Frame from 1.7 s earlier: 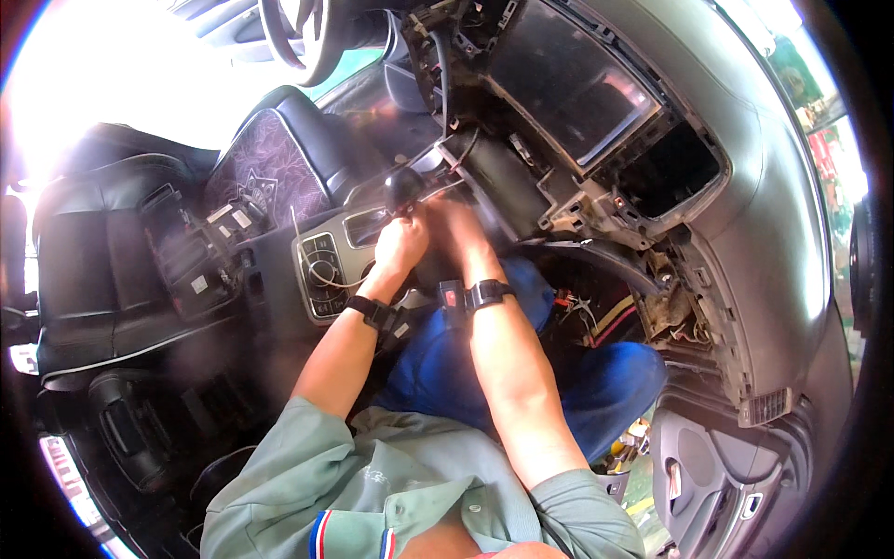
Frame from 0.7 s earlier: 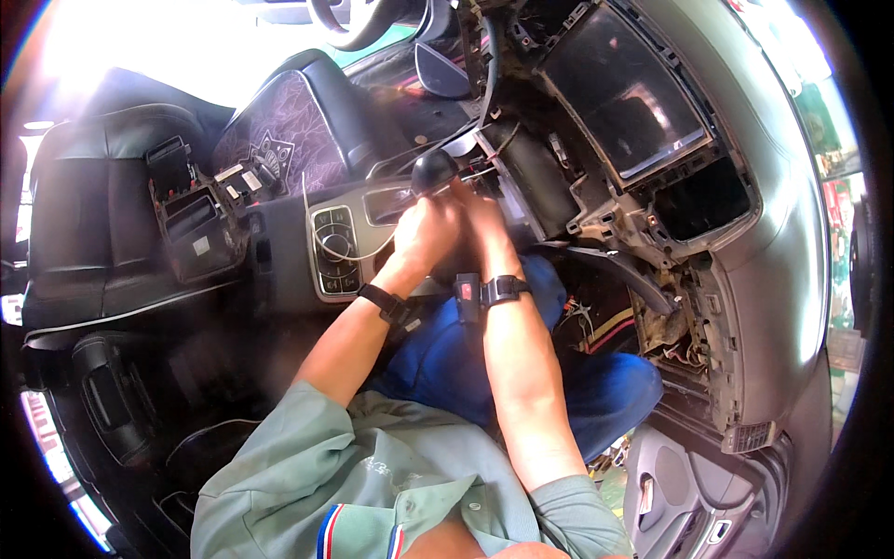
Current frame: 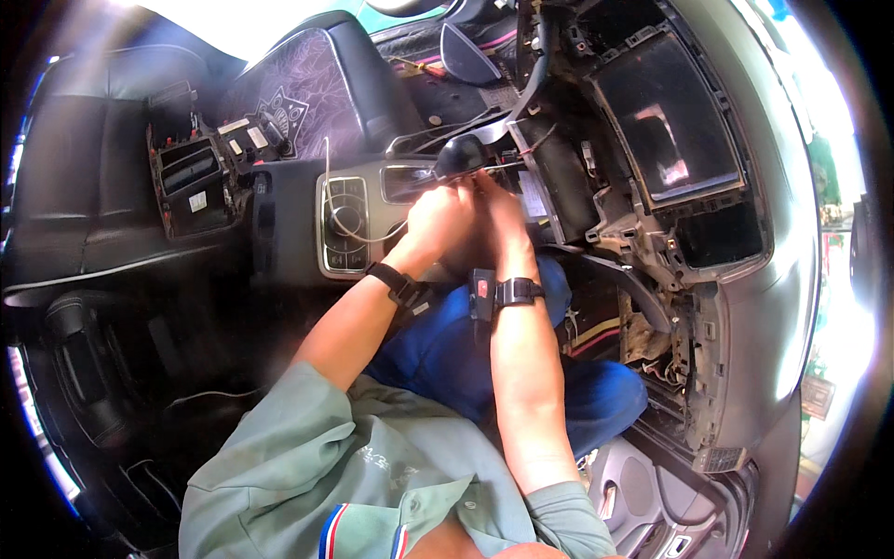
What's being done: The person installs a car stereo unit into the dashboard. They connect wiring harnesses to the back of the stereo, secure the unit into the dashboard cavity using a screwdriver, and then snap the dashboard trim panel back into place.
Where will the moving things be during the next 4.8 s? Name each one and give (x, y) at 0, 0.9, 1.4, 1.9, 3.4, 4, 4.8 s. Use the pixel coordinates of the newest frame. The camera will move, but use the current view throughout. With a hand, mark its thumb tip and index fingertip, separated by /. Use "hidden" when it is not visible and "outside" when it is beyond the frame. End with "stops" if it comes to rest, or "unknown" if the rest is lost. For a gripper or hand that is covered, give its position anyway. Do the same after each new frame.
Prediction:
orange and black nut driver: hidden (518, 257) (567, 326) (545, 316) (546, 315) (548, 316) (531, 300)
left hand: (470, 192)/(463, 193) (488, 207)/(483, 206) (502, 162)/(499, 171) (491, 156)/(494, 160) (512, 174)/(509, 171) (513, 175)/(510, 174) (507, 161)/(506, 167)
right hand: (474, 175)/(470, 189) (512, 257)/(513, 265) (550, 339)/(553, 337) (527, 335)/(533, 320) (526, 329)/(533, 318) (526, 329)/(532, 319) (523, 305)/(515, 311)

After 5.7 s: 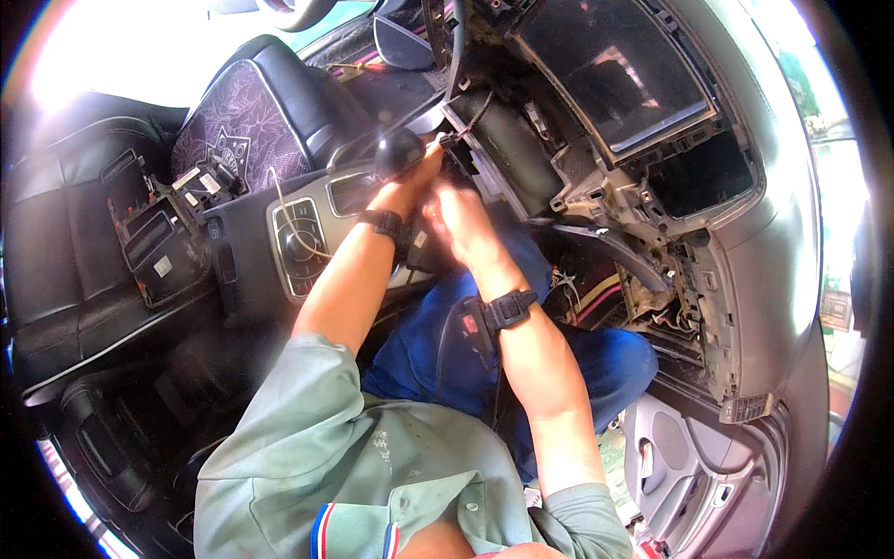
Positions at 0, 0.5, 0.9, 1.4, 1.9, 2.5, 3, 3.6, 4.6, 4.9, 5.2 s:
left hand: (439, 145)/(439, 158) (434, 148)/(440, 158) (433, 149)/(437, 161) (437, 150)/(439, 158) (437, 151)/(438, 160) (438, 144)/(436, 155) (439, 152)/(444, 158) (425, 191)/(411, 174) (415, 187)/(397, 181) (414, 187)/(391, 187) (414, 184)/(387, 194)
right hand: (438, 181)/(432, 208) (439, 163)/(430, 189) (438, 167)/(427, 190) (440, 166)/(433, 190) (439, 166)/(435, 191) (426, 172)/(421, 182) (441, 161)/(426, 180) (430, 156)/(420, 178) (421, 161)/(413, 168) (412, 161)/(404, 168) (411, 158)/(407, 166)

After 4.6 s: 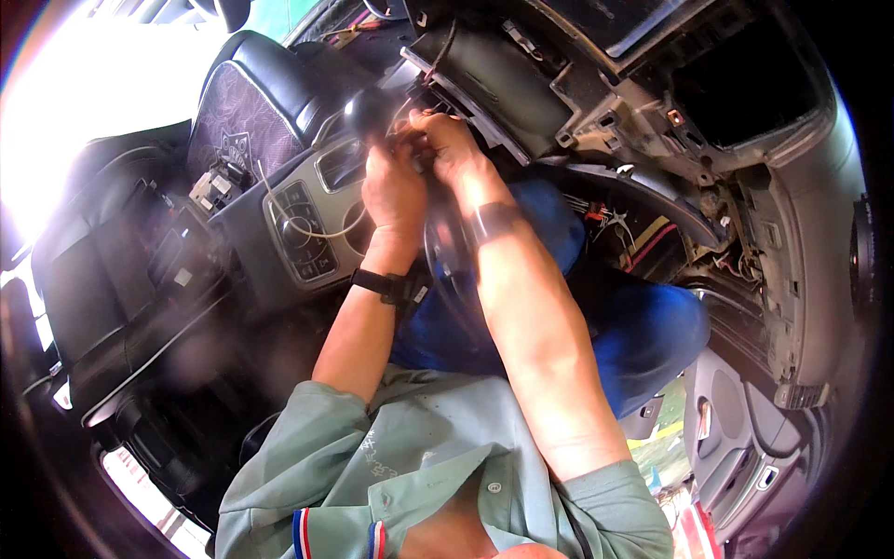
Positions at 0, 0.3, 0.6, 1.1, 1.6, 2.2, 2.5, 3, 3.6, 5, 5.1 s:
left hand: (407, 144)/(388, 141) (406, 144)/(383, 148) (405, 141)/(382, 156) (408, 140)/(403, 145) (405, 143)/(390, 138) (406, 139)/(404, 131) (406, 145)/(401, 133) (397, 120)/(403, 113) (401, 137)/(396, 139) (407, 139)/(396, 115) (399, 132)/(392, 123)
right hand: (411, 114)/(405, 123) (407, 115)/(400, 124) (404, 111)/(403, 121) (397, 121)/(393, 126) (412, 110)/(400, 120) (419, 98)/(417, 111) (404, 104)/(398, 112) (414, 107)/(403, 110) (405, 114)/(401, 115) (395, 111)/(395, 114) (392, 109)/(395, 115)

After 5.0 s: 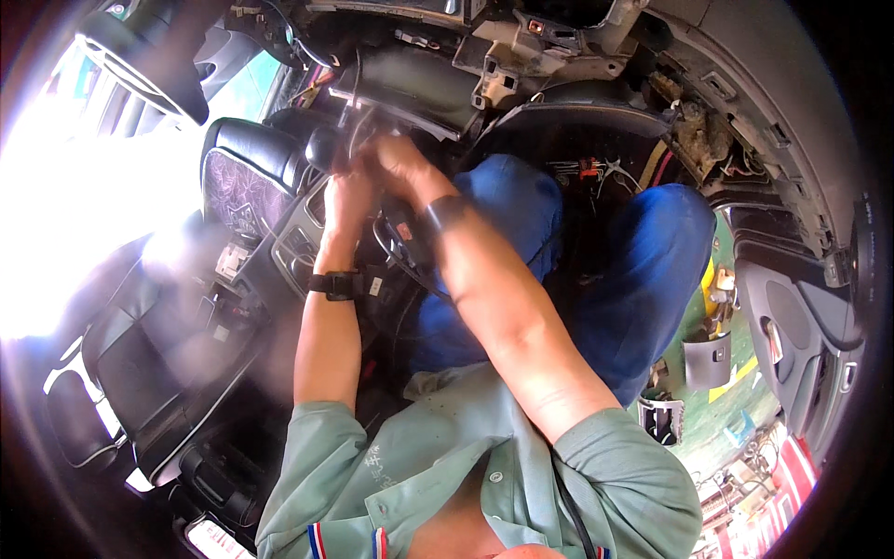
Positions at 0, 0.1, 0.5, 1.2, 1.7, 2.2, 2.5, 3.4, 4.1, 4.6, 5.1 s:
left hand: (371, 165)/(357, 149) (360, 161)/(356, 157) (364, 164)/(350, 178) (355, 156)/(351, 180) (344, 159)/(334, 166) (352, 153)/(357, 176) (350, 166)/(342, 165) (345, 157)/(343, 164) (350, 168)/(341, 178) (350, 150)/(341, 166) (346, 156)/(357, 172)
right hand: (355, 147)/(359, 149) (352, 145)/(360, 150) (349, 147)/(363, 150) (347, 140)/(358, 141) (336, 146)/(360, 149) (341, 137)/(354, 134) (339, 139)/(337, 144) (341, 146)/(355, 143) (340, 150)/(360, 151) (341, 143)/(365, 148) (347, 146)/(359, 150)

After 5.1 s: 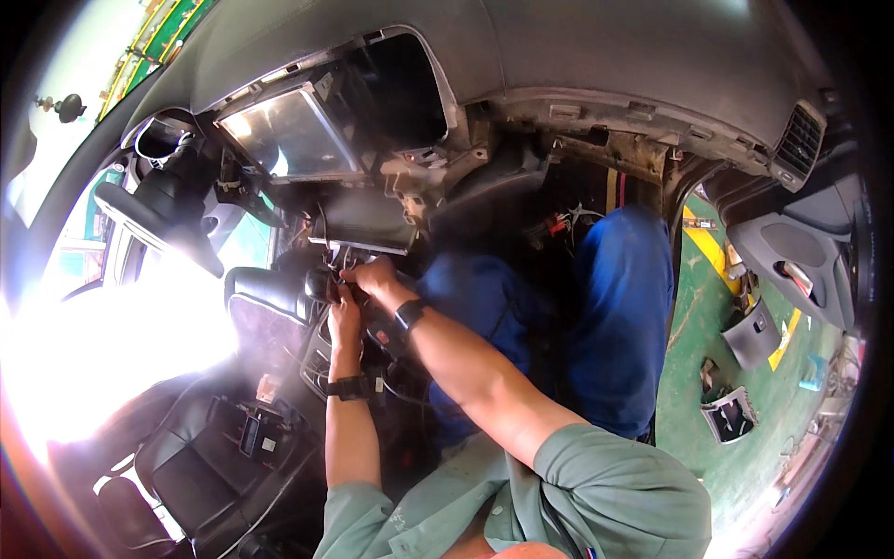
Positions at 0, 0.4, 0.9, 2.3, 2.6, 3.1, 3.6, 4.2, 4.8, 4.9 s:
orange and black nut driver: (339, 282) (349, 281) (348, 279) (356, 286) (356, 288) (356, 289) (358, 287) (350, 289) (355, 277) (350, 286)
left hand: (342, 282)/(357, 293) (344, 283)/(354, 283) (362, 286)/(349, 288) (352, 283)/(363, 291) (356, 288)/(354, 301) (353, 291)/(355, 304) (360, 294)/(352, 294) (347, 283)/(360, 288) (348, 276)/(356, 280) (346, 285)/(344, 293)

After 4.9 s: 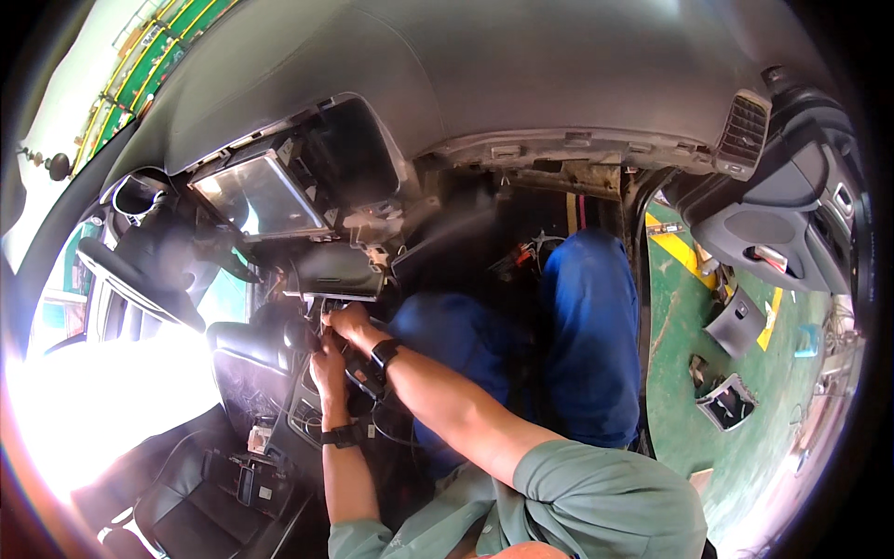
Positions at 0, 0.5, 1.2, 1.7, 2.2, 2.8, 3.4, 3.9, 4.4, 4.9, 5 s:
orange and black nut driver: (328, 333) (325, 340) (335, 335) (337, 332) (341, 327) (350, 327) (361, 315) (365, 308) (371, 328) (469, 296) (487, 293)
left hand: (325, 332)/(324, 340) (329, 339)/(325, 349) (324, 330)/(343, 328) (330, 333)/(346, 341) (333, 324)/(358, 339) (385, 368)/(379, 365) (402, 379)/(394, 372) (402, 385)/(395, 378) (348, 350)/(345, 343) (343, 276)/(347, 278) (339, 279)/(342, 282)
right hand: (326, 316)/(335, 318) (325, 323)/(328, 324) (331, 316)/(329, 320) (332, 316)/(333, 320) (332, 305)/(337, 311) (342, 314)/(340, 316) (351, 307)/(351, 312) (353, 303)/(356, 303) (363, 316)/(368, 329) (478, 293)/(469, 295) (494, 293)/(485, 293)

